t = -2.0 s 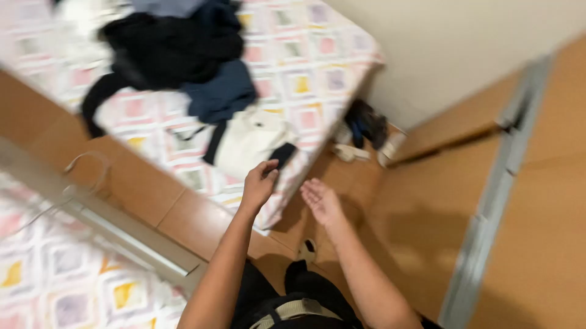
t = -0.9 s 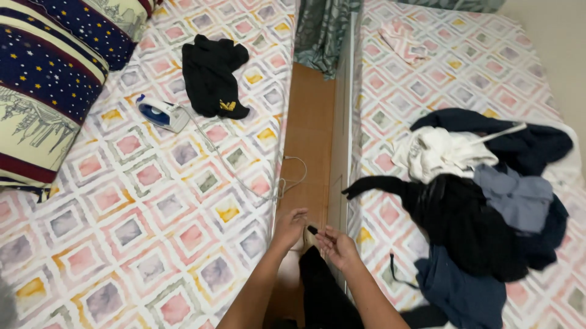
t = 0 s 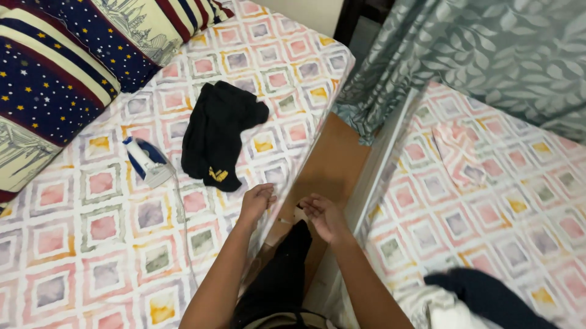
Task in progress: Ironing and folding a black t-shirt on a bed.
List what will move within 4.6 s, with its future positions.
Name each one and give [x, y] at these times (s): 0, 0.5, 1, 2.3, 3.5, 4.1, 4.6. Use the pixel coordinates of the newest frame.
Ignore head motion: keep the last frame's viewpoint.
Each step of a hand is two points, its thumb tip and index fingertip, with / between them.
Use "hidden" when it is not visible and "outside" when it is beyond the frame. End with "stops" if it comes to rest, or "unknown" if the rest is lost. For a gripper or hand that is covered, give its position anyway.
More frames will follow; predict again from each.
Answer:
black printed t-shirt: [217, 133] [217, 133] [221, 143] [258, 91] [277, 151] outside [251, 65]
left hand: [269, 192]/[273, 187] [213, 213]/[178, 230] [232, 189]/[238, 202] [126, 154]/[141, 150] [284, 153]/[277, 135] outside [232, 206]/[221, 205]
right hand: [318, 201]/[314, 197] [307, 160]/[302, 157] [277, 159]/[276, 158] outside [316, 135]/[307, 120] outside [361, 76]/[359, 70]

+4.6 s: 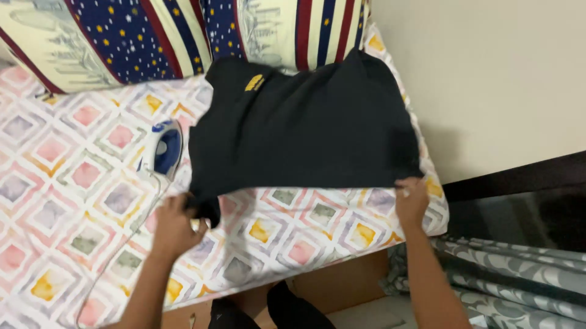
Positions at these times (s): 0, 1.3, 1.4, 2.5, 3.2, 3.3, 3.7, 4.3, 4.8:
black printed t-shirt: [302, 130] [291, 150] [291, 154] [296, 173] [307, 164] [303, 161] [278, 176] [278, 160] [55, 247]
left hand: [203, 223]/[197, 215] [212, 224]/[207, 230] [206, 197]/[207, 198] [206, 283]/[201, 288] [230, 287]/[227, 284] [223, 279]/[217, 277] [180, 235]/[180, 247] [226, 240]/[220, 243] outside
right hand: [399, 189]/[400, 183] [392, 219]/[389, 221] [381, 204]/[384, 204] [424, 228]/[428, 229] [323, 227]/[322, 229] [329, 232]/[327, 233] [385, 224]/[387, 222] [354, 188]/[362, 193] [67, 115]/[72, 112]

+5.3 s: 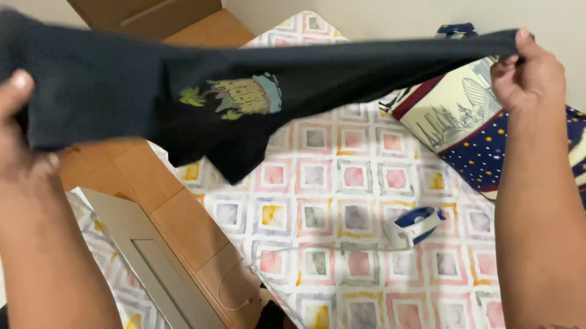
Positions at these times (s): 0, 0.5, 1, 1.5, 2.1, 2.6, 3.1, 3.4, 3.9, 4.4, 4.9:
black printed t-shirt: [266, 87] [282, 146] [289, 160] [303, 164] [302, 153] [294, 157] [283, 155] [283, 151] [288, 143] [318, 149] [384, 175]
left hand: [34, 89]/[38, 57] [226, 246]/[219, 232] [201, 162]/[190, 165] [202, 114]/[214, 120] [200, 122]/[211, 120] [185, 111]/[178, 107] [229, 232]/[217, 235] [241, 237]/[225, 243] [264, 255]/[252, 254] [182, 238]/[196, 227] [131, 122]/[126, 153]
right hand: [523, 31]/[520, 36] [428, 154]/[428, 153] [357, 136]/[360, 133] [333, 92]/[347, 93] [361, 81]/[362, 79] [379, 97]/[380, 95] [417, 172]/[413, 171] [422, 173]/[432, 179] [395, 168]/[394, 170] [461, 144]/[449, 135] outside

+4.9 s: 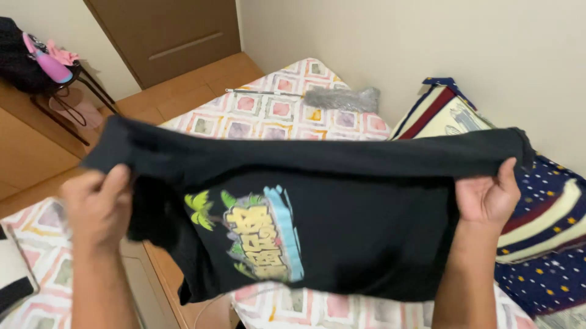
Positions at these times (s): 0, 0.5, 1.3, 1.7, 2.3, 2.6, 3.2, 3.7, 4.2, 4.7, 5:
black printed t-shirt: [316, 215] [275, 166] [268, 161] [282, 177] [278, 181] [273, 182] [273, 176] [270, 179] [274, 182] [277, 177] [272, 178]
blue and white iron: [380, 261] [380, 261] [380, 261] [380, 261] [380, 261] [380, 261] [380, 261] [380, 261] [380, 261] [379, 270] [259, 267]
left hand: [125, 165]/[119, 187] [209, 116]/[198, 110] [196, 264]/[191, 264] [213, 302]/[202, 308] [167, 217]/[161, 212] [159, 219]/[156, 223] [211, 272]/[195, 277] [203, 282]/[205, 281] [225, 303]/[213, 295] [224, 300]/[219, 313] [224, 304]/[218, 313]
right hand: [514, 155]/[502, 132] [392, 136]/[388, 136] [371, 206]/[377, 211] [390, 212]/[393, 217] [391, 226]/[396, 230] [394, 223]/[398, 229] [311, 260]/[307, 257] [253, 270]/[250, 271] [388, 304]/[396, 304] [392, 262]/[391, 265] [271, 281]/[274, 272]

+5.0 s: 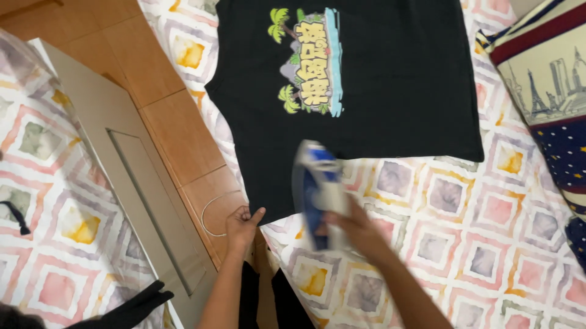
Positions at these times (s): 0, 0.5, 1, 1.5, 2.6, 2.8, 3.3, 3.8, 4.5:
black printed t-shirt: [341, 69] [340, 69] [333, 68] [332, 74] [348, 77] [345, 76] [342, 76] [344, 85] [352, 89]
blue and white iron: [319, 195] [294, 164] [283, 173] [254, 143] [386, 154] [428, 160] [382, 145] [495, 152] [263, 91]
left hand: [262, 209]/[256, 217] [262, 213]/[254, 221] [250, 175]/[239, 187] [238, 167]/[232, 178] [235, 145]/[224, 149] [237, 145]/[219, 138] [322, 173]/[323, 168] [317, 183]/[318, 177] [230, 114]/[219, 114]
right hand: [330, 212]/[330, 197] [298, 167]/[305, 158] [286, 175]/[292, 169] [256, 143]/[259, 140] [396, 157]/[394, 162] [437, 155]/[431, 164] [393, 144]/[392, 148] [502, 144]/[496, 154] [261, 96]/[267, 94]

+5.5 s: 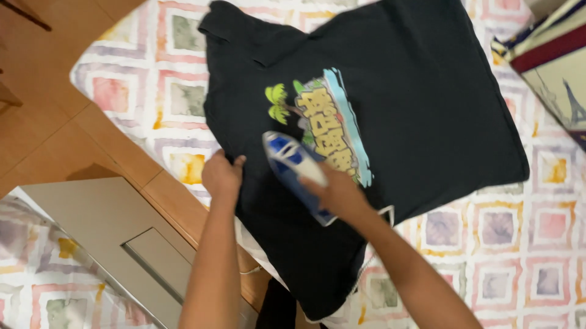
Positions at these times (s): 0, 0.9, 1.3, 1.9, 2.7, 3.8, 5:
black printed t-shirt: [355, 128] [346, 124] [346, 124] [346, 124] [363, 124] [357, 106] [364, 120]
blue and white iron: [299, 175] [416, 146] [530, 132] [476, 65] [481, 50] [475, 68] [475, 9]
left hand: [243, 161]/[225, 162] [361, 167]/[335, 130] [363, 158]/[332, 125] [372, 123]/[344, 76] outside outside [278, 40]/[257, 20]
right hand: [304, 182]/[314, 170] [428, 145]/[435, 141] [533, 121]/[531, 132] [483, 59]/[481, 67] [488, 48]/[485, 56] [482, 64]/[484, 73] outside/[482, 2]

